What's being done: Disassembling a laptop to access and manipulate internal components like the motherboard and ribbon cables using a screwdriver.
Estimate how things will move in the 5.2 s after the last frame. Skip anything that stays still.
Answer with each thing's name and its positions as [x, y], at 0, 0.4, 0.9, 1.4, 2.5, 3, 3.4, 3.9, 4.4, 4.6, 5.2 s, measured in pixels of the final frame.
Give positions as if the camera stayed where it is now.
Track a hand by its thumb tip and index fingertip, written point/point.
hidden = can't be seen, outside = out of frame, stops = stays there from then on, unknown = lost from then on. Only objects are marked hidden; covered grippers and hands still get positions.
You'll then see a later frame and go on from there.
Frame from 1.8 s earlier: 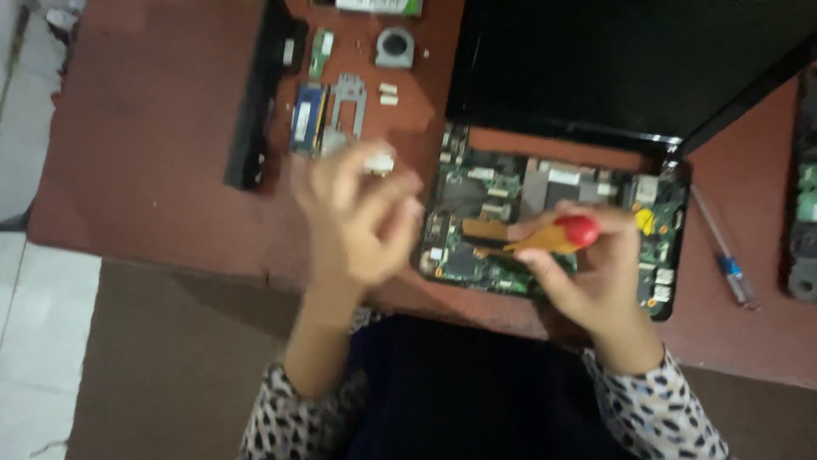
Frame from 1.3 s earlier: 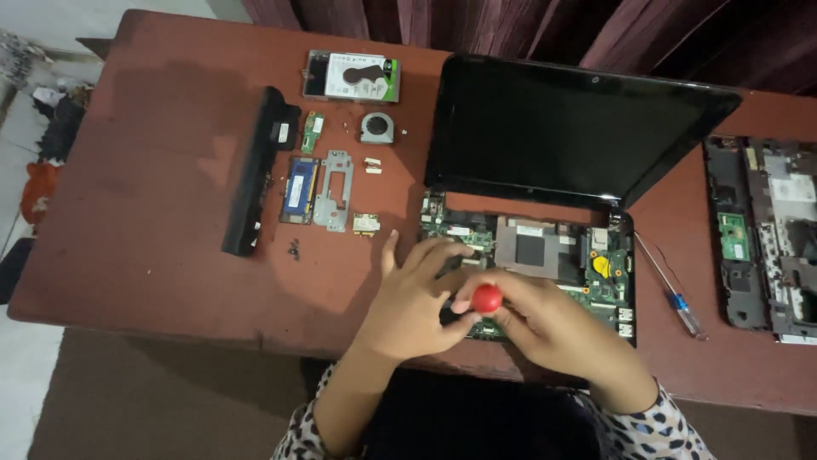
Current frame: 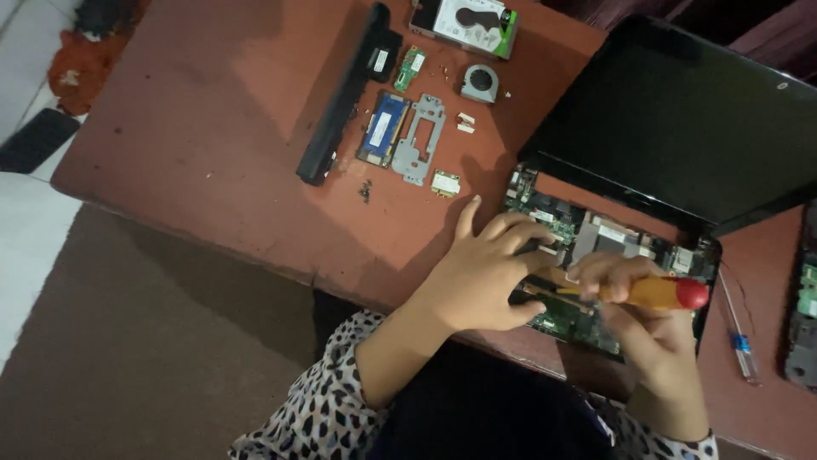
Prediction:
yellow screwdriver with red cap: [641, 293] [623, 298] [643, 301] [632, 284] [637, 303] [649, 282] [646, 306] [648, 301] [649, 287] [664, 289] [696, 288]
left hand: [540, 306]/[549, 271] [541, 306]/[550, 267] [540, 306]/[550, 266] [543, 306]/[547, 268] [541, 306]/[552, 265] [542, 306]/[552, 265] [542, 308]/[554, 266] [541, 306]/[553, 268] [543, 305]/[537, 278] [546, 303]/[538, 278] [552, 284]/[546, 294]
right hand: [603, 297]/[610, 301] [594, 308]/[615, 245] [594, 293]/[609, 300] [612, 299]/[609, 263] [594, 302]/[604, 297] [621, 287]/[611, 280] [597, 307]/[615, 299] [621, 304]/[627, 289] [618, 296]/[633, 254] [628, 299]/[649, 256] [660, 290]/[692, 262]

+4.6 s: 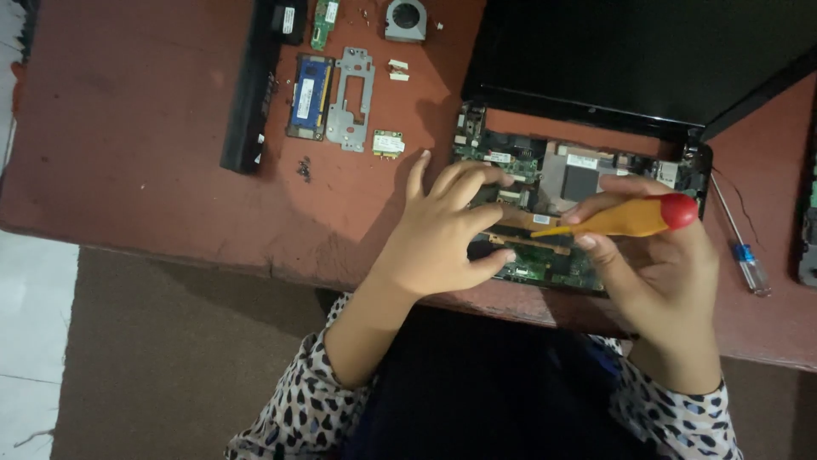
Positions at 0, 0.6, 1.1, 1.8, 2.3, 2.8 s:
yellow screwdriver with red cap: [619, 221] [657, 213] [704, 219] [662, 209] stops
left hand: [512, 255]/[501, 230] [513, 235]/[509, 246] [513, 227]/[519, 231] [376, 128]/[371, 126] [373, 132]/[366, 132] [378, 128]/[384, 126]
right hand: [582, 239]/[600, 187] [618, 223]/[650, 184] [674, 223]/[719, 190] [647, 211]/[678, 180] stops

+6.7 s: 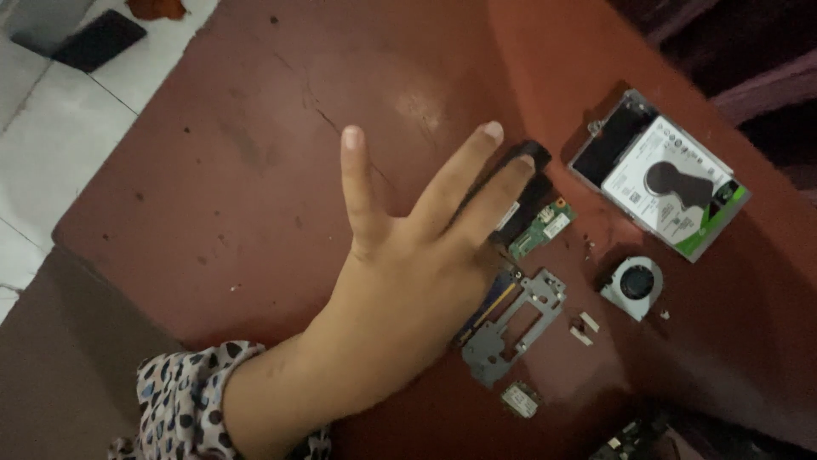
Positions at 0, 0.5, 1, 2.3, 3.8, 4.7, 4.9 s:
left hand: [459, 229]/[453, 292] [447, 229]/[453, 294] [508, 266]/[483, 283] outside outside outside outside

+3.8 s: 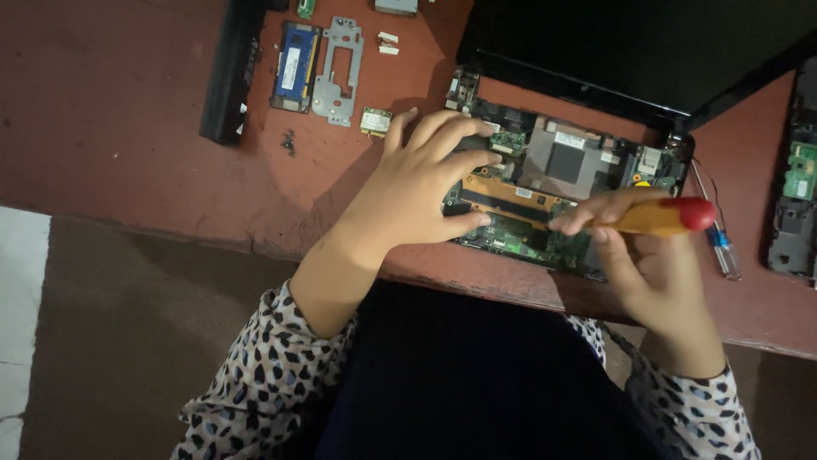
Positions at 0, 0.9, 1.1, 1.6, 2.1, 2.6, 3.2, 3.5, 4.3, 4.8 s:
yellow screwdriver with red cap: [641, 220] [644, 205] [652, 219] [650, 212] [625, 207] [649, 215] [653, 217] [640, 220] [697, 207] [713, 197]
left hand: [484, 217]/[490, 165] [488, 220]/[496, 166] [487, 219]/[498, 167] [486, 218]/[493, 164] [487, 219]/[496, 165] [486, 218]/[493, 166] [486, 215]/[502, 153] [493, 222]/[520, 177] [552, 240]/[538, 217] [419, 133]/[418, 130]
right hand: [597, 230]/[592, 220] [610, 216]/[612, 189] [604, 213]/[628, 201] [597, 212]/[613, 204] [600, 222]/[596, 204] [602, 221]/[613, 220] [613, 220]/[626, 218] [602, 228]/[628, 189] [666, 215]/[692, 179] [689, 200]/[724, 167]

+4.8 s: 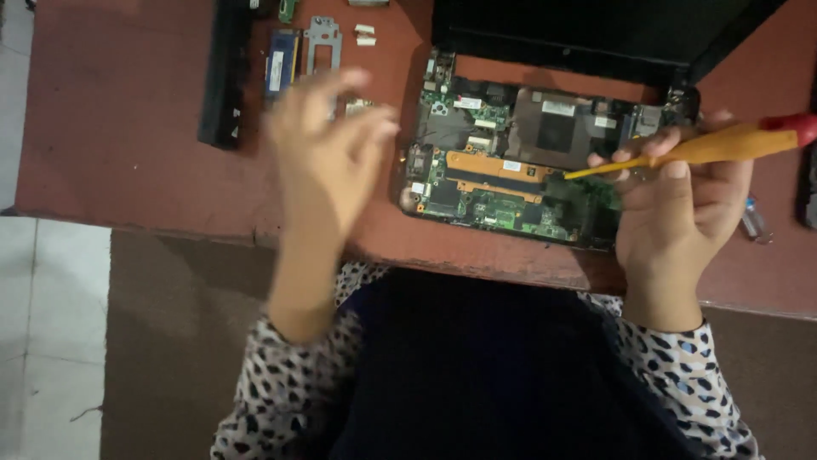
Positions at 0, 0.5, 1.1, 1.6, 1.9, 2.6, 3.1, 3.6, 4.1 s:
yellow screwdriver with red cap: [700, 151] [685, 140] [682, 141] [690, 141] stops
left hand: [391, 116]/[388, 112] [343, 119]/[349, 114] [324, 130]/[323, 135] [336, 71]/[331, 77] [345, 77]/[332, 87] [320, 79]/[329, 92] [323, 71]/[330, 77] [332, 96]/[332, 113] [334, 99]/[334, 112]

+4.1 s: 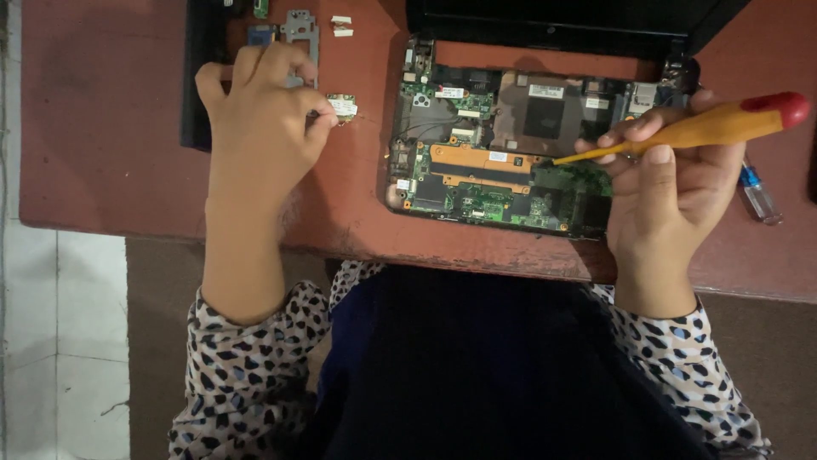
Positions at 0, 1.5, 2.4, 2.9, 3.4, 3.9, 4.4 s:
yellow screwdriver with red cap: [687, 133] [667, 138] [670, 147] stops
copper heatsink plate with black strip: [481, 169] [482, 172] [467, 161] [337, 69] [340, 60] [359, 76] [356, 73]
left hand: [323, 103]/[323, 116] [474, 182]/[463, 147] [453, 168]/[441, 132] [336, 78]/[311, 65] [339, 70]/[320, 51] [360, 87]/[350, 71] [336, 71]/[338, 64]
right hand: [661, 143]/[698, 99] [651, 135]/[680, 112] [657, 142]/[678, 134] [667, 141]/[689, 133] [658, 145]/[684, 135] stops

